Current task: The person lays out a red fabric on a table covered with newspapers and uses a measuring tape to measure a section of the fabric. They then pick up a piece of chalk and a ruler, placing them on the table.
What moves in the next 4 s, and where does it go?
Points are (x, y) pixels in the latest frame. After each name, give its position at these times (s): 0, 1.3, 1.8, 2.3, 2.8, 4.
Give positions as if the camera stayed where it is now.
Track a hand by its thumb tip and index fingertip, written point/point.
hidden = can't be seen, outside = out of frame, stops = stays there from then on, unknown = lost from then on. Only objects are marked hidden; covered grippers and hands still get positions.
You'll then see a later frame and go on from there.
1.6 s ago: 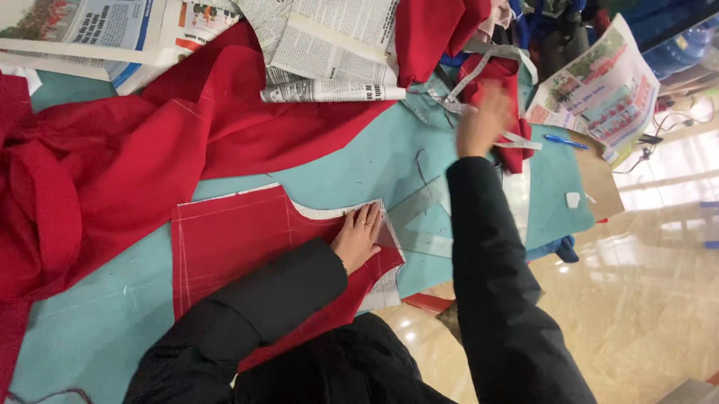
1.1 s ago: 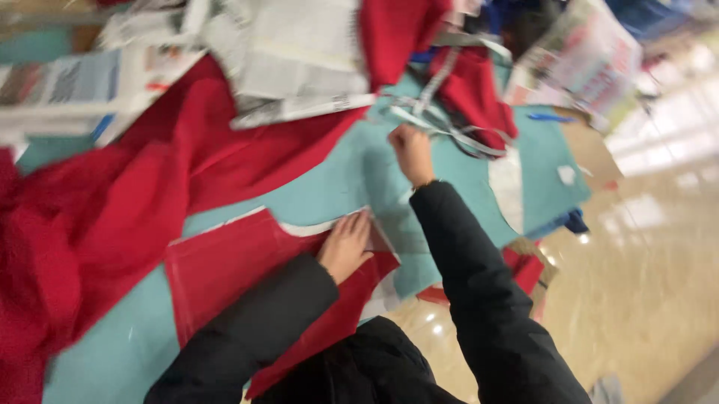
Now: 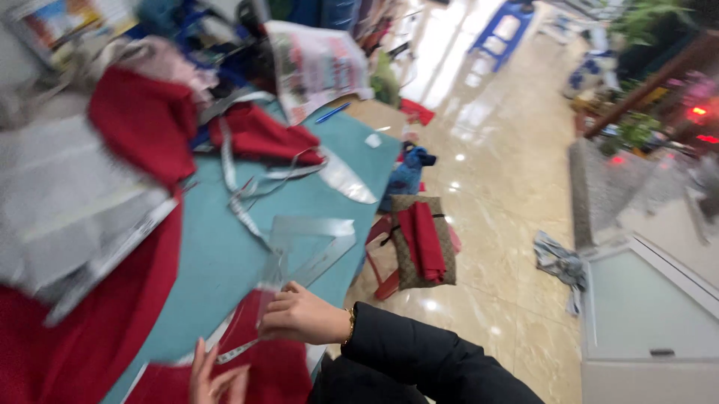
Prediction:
white measuring tape: (249, 224) (229, 261) (237, 255) (238, 261) (240, 261) (243, 255)
left hand: (239, 369)/(225, 361) (186, 391)/(185, 384) (168, 395)/(171, 389) (167, 391)/(172, 382) (166, 380)/(127, 381) (169, 376)/(127, 386)
right hand: (262, 339)/(259, 334) (215, 380)/(206, 369) (237, 310)/(230, 292) (184, 387)/(180, 376) (185, 380)/(189, 377) (181, 375)/(184, 372)

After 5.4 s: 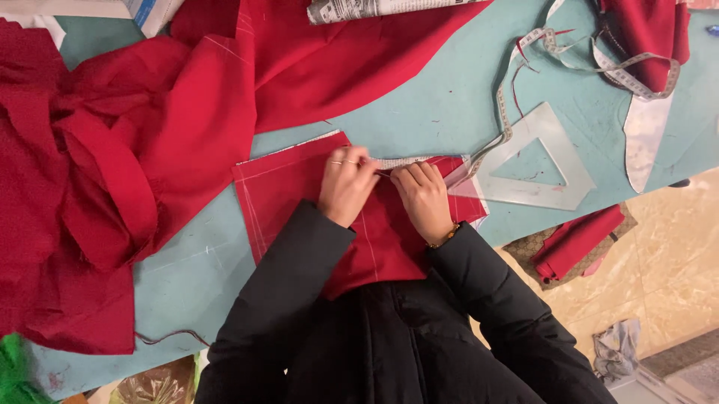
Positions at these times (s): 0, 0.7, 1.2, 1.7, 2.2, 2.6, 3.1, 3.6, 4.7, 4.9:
white measuring tape: (504, 129) (507, 125) (514, 119) (513, 106) (520, 115) (522, 117) (522, 114) (525, 123) (513, 120) (510, 119)
cut red fabric bodice piece: (365, 230) (365, 230) (365, 230) (365, 230) (365, 230) (365, 230) (365, 230) (365, 230) (353, 217) (354, 217)
left hand: (376, 171)/(375, 163) (380, 167)/(375, 176) (381, 172)/(379, 179) (382, 172)/(377, 177) (379, 173)/(377, 176) (381, 171)/(376, 173) (380, 170)/(375, 174) (382, 170)/(376, 176) (324, 156)/(312, 152) (326, 158)/(315, 156)
right hand: (391, 175)/(397, 178) (435, 166)/(440, 166) (461, 152)/(461, 151) (465, 153)/(462, 154) (470, 151)/(470, 154) (470, 152)/(472, 155) (470, 152)/(471, 155) (476, 153)/(468, 151) (454, 157)/(460, 156) (463, 154)/(467, 153)

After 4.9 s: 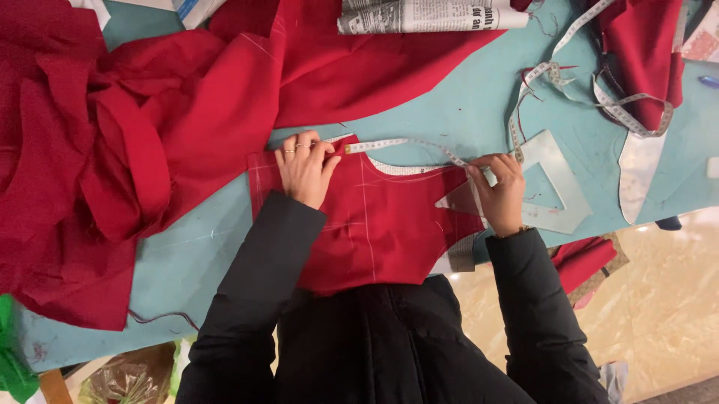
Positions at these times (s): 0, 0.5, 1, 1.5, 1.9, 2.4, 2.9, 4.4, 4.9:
white measuring tape: (515, 137) (512, 129) (491, 133) (473, 135) (481, 133) (486, 153) (484, 142) (486, 137) (487, 136)
cut red fabric bodice piece: (357, 219) (318, 221) (224, 234) (220, 227) stops
left hand: (338, 157)/(328, 154) (249, 187)/(244, 193) (283, 201)/(275, 194) (370, 160)/(362, 161) (348, 151)/(341, 149) (339, 150)/(329, 152) (341, 146)/(334, 143) (350, 145)/(340, 136) (348, 141)/(342, 137)
right hand: (468, 165)/(472, 165) (479, 161)/(480, 166) (391, 189)/(391, 189) (367, 181)/(370, 183) (398, 180)/(400, 183) (439, 184)/(439, 179) (365, 166)/(366, 169) (358, 151)/(357, 148) (358, 147)/(358, 148)

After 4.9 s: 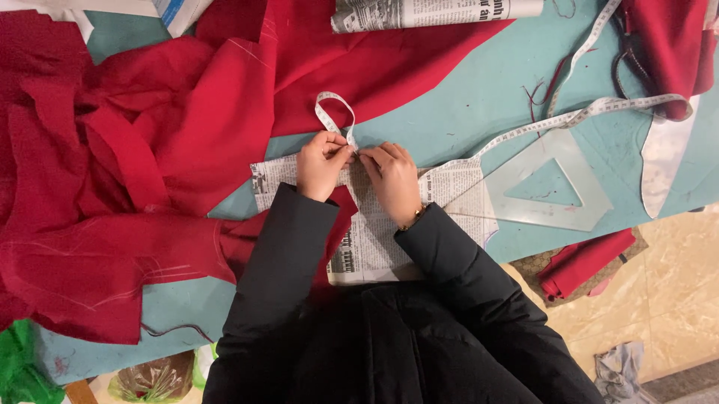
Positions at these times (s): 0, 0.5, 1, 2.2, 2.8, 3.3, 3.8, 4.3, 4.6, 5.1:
white measuring tape: (500, 139) (501, 139) (499, 139) (501, 139) (502, 136) (503, 135) (509, 138) (510, 138) stops
left hand: (351, 148)/(345, 143) (355, 146)/(342, 142) (355, 148)/(347, 144) (358, 150)/(345, 145) (360, 152)/(348, 146) (384, 163)/(383, 172) (384, 169)/(386, 170) (384, 163)/(384, 171) (411, 162)/(411, 169) (419, 159)/(423, 167)
right hand: (363, 157)/(363, 157) (363, 156)/(363, 157) (363, 156)/(363, 157) (394, 176)/(397, 178) (395, 171)/(399, 176) (396, 176)/(402, 179) (436, 172)/(438, 174) (436, 167)/(441, 173) (436, 167)/(445, 175) (440, 166)/(447, 176)

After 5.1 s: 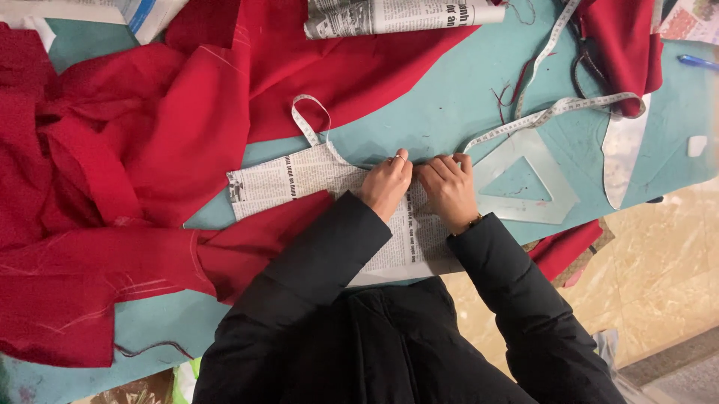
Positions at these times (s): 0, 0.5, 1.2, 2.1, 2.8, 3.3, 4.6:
white measuring tape: (486, 137) (517, 133) (524, 131) (529, 130) (515, 114) stops
white tailor's chalk: (697, 146) (697, 146) (697, 146) (697, 146) (697, 146) (706, 143) outside
left hand: (397, 162)/(401, 170) (399, 163)/(402, 172) (399, 165)/(400, 173) (401, 167)/(399, 174) (512, 216)/(515, 195) (616, 188)/(628, 170) (645, 177)/(654, 162)
right hand: (417, 168)/(425, 177) (465, 151)/(467, 154) (474, 156)/(467, 149) (478, 164)/(475, 160) (687, 172)/(713, 168) (704, 143)/outside outside

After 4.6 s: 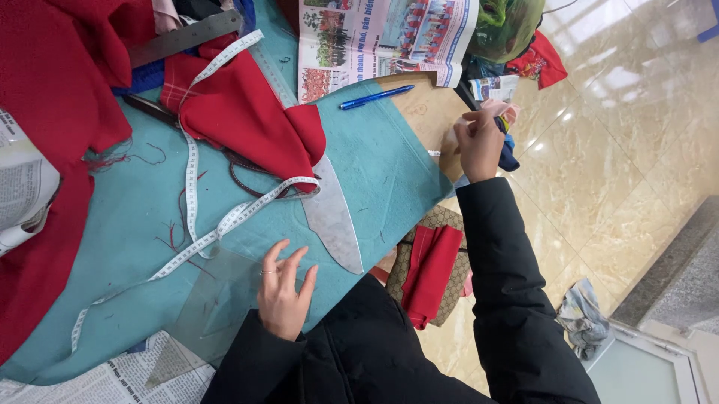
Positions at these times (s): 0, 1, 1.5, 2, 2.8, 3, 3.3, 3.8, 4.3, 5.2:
cut red fabric bodice piece: outside outside outside outside outside outside outside outside (147, 394) (20, 89)
white tailor's chalk: (462, 129) (472, 126) (476, 126) (484, 144) (347, 210) stops
left hand: (314, 265)/(307, 251) (322, 266)/(315, 251) (324, 266)/(318, 251) (317, 267)/(310, 252) outside outside outside outside outside outside
right hand: (462, 126)/(466, 120) (471, 130)/(474, 120) (477, 130)/(482, 121) (476, 148)/(478, 138) (207, 314)/(188, 298) outside outside outside (151, 403)/(147, 382) (124, 323)/(113, 284)

